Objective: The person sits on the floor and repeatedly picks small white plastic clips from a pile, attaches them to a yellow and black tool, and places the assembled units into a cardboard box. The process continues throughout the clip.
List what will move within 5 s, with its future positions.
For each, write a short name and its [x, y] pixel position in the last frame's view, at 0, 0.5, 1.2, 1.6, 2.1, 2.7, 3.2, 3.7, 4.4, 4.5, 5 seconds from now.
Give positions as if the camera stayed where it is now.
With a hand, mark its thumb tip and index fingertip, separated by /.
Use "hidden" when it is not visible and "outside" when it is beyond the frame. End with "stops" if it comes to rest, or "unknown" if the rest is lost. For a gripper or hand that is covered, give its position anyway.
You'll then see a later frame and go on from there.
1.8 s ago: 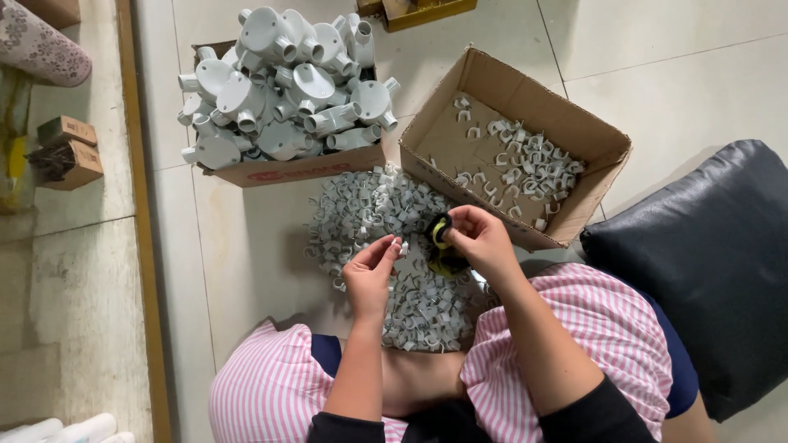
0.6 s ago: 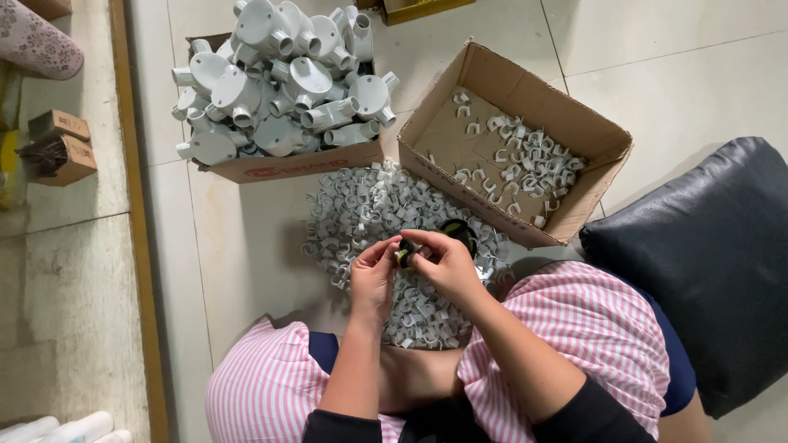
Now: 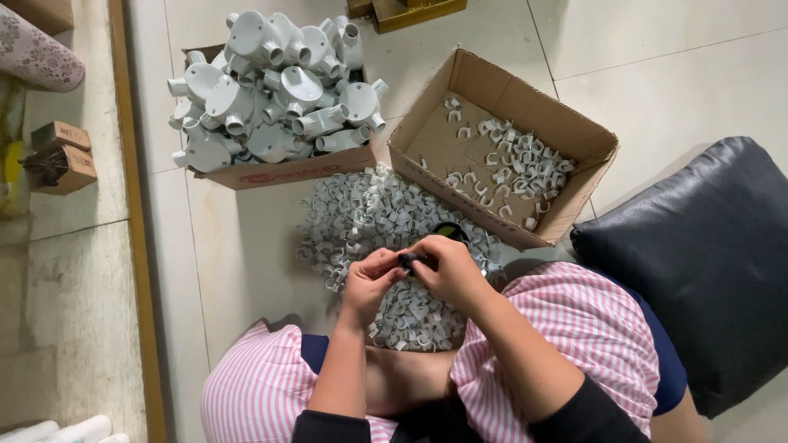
yellow and black cloth: [412, 260] [420, 268] [404, 258] [402, 257] [444, 234] [463, 225] [438, 237] [411, 244] [424, 251] [426, 251] [413, 266]
small white plastic clip: hidden hidden hidden [389, 260] [452, 196] hidden hidden hidden hidden hidden hidden
small white plastic clip: hidden hidden hidden hidden hidden hidden [404, 243] [397, 249] [402, 256] [407, 262] [399, 258]
left hand: [411, 271]/[407, 250] [417, 282]/[410, 256] [386, 245]/[398, 244] [389, 247]/[400, 256] [402, 252]/[397, 255] [396, 275]/[399, 263] [402, 247]/[402, 246] [400, 251]/[404, 247] [398, 257]/[404, 262] [400, 262]/[406, 268] [387, 250]/[402, 252]
right hand: [416, 262]/[409, 256] [419, 270]/[425, 268] [405, 261]/[398, 238] [403, 260]/[395, 250] [467, 208]/[464, 193] [519, 190]/[504, 185] [446, 219]/[436, 207] [407, 244]/[397, 237] [414, 254]/[409, 249] [417, 252]/[413, 253] [401, 260]/[409, 275]

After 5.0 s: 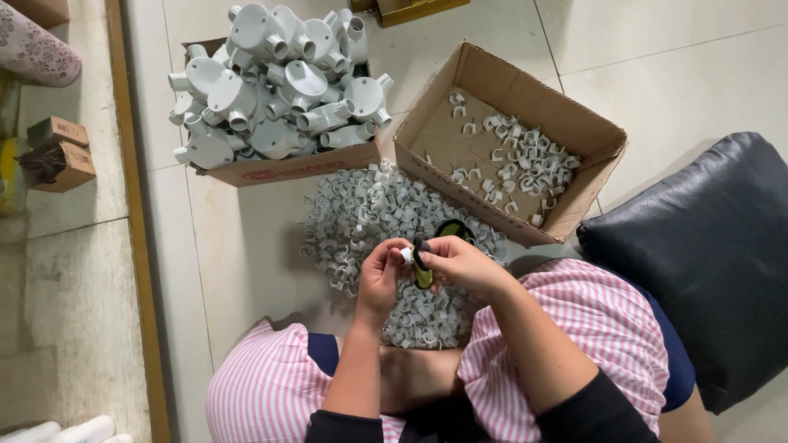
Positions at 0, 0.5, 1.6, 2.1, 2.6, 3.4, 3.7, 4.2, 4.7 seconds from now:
yellow and black cloth: [422, 263] [423, 245] [423, 243] [425, 252] [433, 252] [432, 271] [429, 264] [434, 255] [436, 257]
small white plastic clip: [406, 255] [402, 245] [410, 245] [409, 242] [421, 258] [430, 267] [429, 258] [408, 249] [414, 253]
left hand: [394, 247]/[409, 249] [391, 245]/[400, 236] [409, 255]/[408, 235] [404, 249]/[399, 235] [417, 267]/[418, 248] [425, 271]/[430, 254] [426, 265]/[428, 251] [405, 253]/[409, 245] [417, 256]/[419, 244]
right hand: [410, 257]/[417, 272] [412, 247]/[411, 259] [419, 241]/[418, 252] [416, 246]/[410, 235] [422, 269]/[421, 250] [422, 288]/[423, 263] [421, 273]/[420, 257] [439, 233]/[429, 224] [425, 259]/[426, 269]

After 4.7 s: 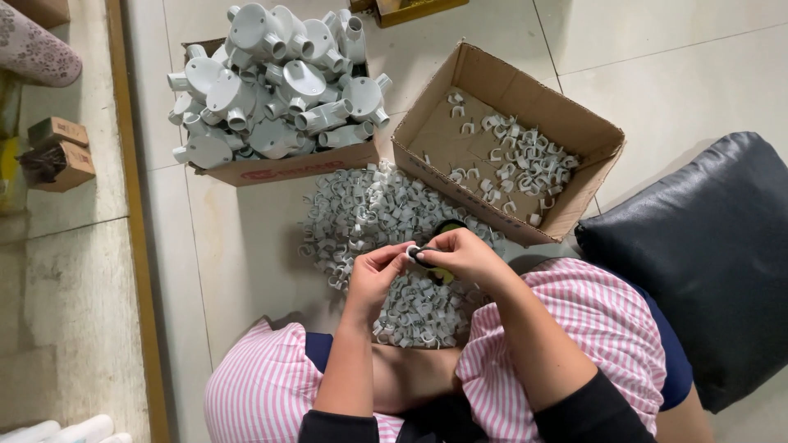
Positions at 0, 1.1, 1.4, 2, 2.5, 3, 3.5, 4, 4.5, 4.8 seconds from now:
yellow and black cloth: [433, 256] [463, 229] [462, 230] [439, 243] [429, 238] [419, 247] [420, 250] [426, 247] [428, 249] [433, 243]
left hand: [414, 255]/[416, 243] [393, 260]/[398, 254] [419, 284]/[418, 273] [390, 244]/[396, 236] [399, 243]/[401, 236] [393, 240]/[404, 236] stops
right hand: [422, 258]/[424, 267] [518, 190]/[493, 178] [508, 189]/[486, 184] [433, 228]/[428, 221] [413, 246]/[410, 236] [412, 257]/[404, 243] [411, 242]/[405, 248] [416, 252]/[421, 242] [410, 262]/[417, 253] [424, 246]/[426, 240]

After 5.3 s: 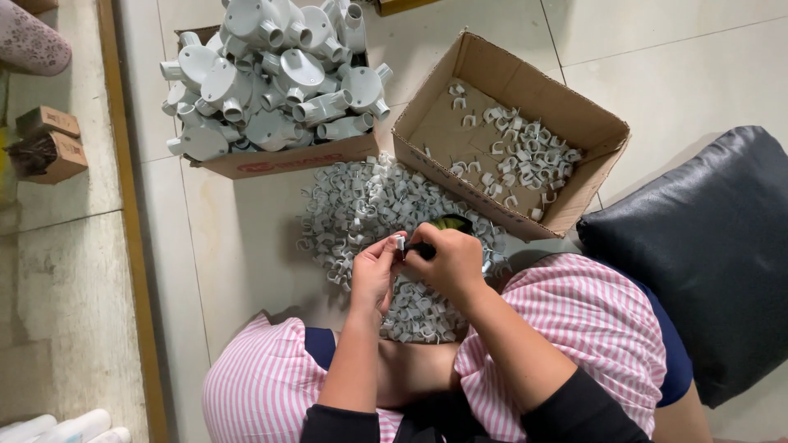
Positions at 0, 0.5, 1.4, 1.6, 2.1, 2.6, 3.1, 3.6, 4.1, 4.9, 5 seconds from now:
yellow and black cloth: [428, 244] [430, 244] [430, 245] [432, 245] [432, 241] [420, 247] [421, 243] [465, 228] [454, 242] [427, 247] [425, 250]
small white plastic clip: [400, 242] [399, 242] [410, 252] [413, 254] [409, 243] [398, 239] [404, 244] hidden hidden hidden hidden
left hand: [395, 236]/[403, 233] [390, 234]/[400, 230] [427, 262]/[418, 234] [423, 260]/[417, 237] [413, 244]/[417, 230] [386, 231]/[400, 222] [399, 237]/[413, 233] [399, 260]/[402, 251] [407, 242]/[406, 231] [402, 242]/[403, 226] [406, 242]/[403, 225]
right hand: [413, 250]/[420, 244] [416, 253]/[420, 244] [423, 246]/[427, 246] [423, 250]/[433, 242] [420, 242]/[432, 237] [403, 252]/[404, 231] [413, 238]/[407, 235] [522, 195]/[507, 185] [458, 214]/[451, 199] [419, 233]/[413, 239] [421, 233]/[413, 239]

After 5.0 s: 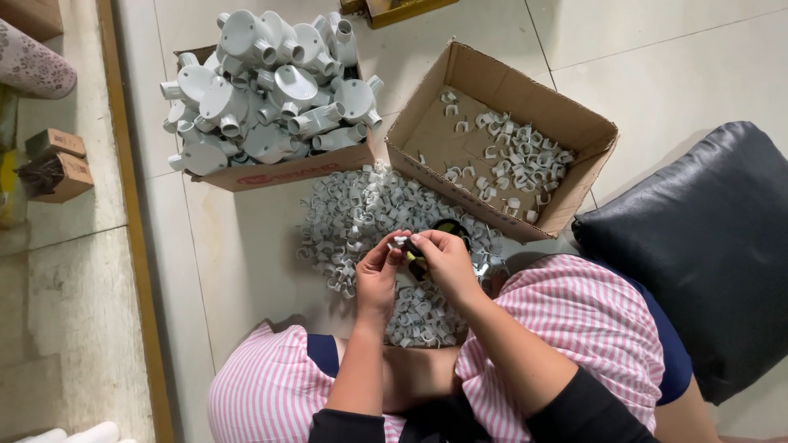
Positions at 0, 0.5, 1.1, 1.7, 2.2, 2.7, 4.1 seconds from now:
small white plastic clip: [399, 241] [400, 243] [392, 254] [390, 252] [397, 252] [391, 247] [395, 264]
left hand: [400, 246]/[398, 230] [396, 247]/[397, 233] [388, 250]/[406, 262] [384, 249]/[403, 257] [389, 247]/[406, 260] [390, 241]/[411, 236] [391, 248]/[380, 281]
right hand: [414, 238]/[407, 243] [413, 240]/[411, 242] [409, 254]/[400, 245] [403, 252]/[397, 244] [408, 243]/[406, 235] [398, 256]/[396, 245] [408, 263]/[407, 250]

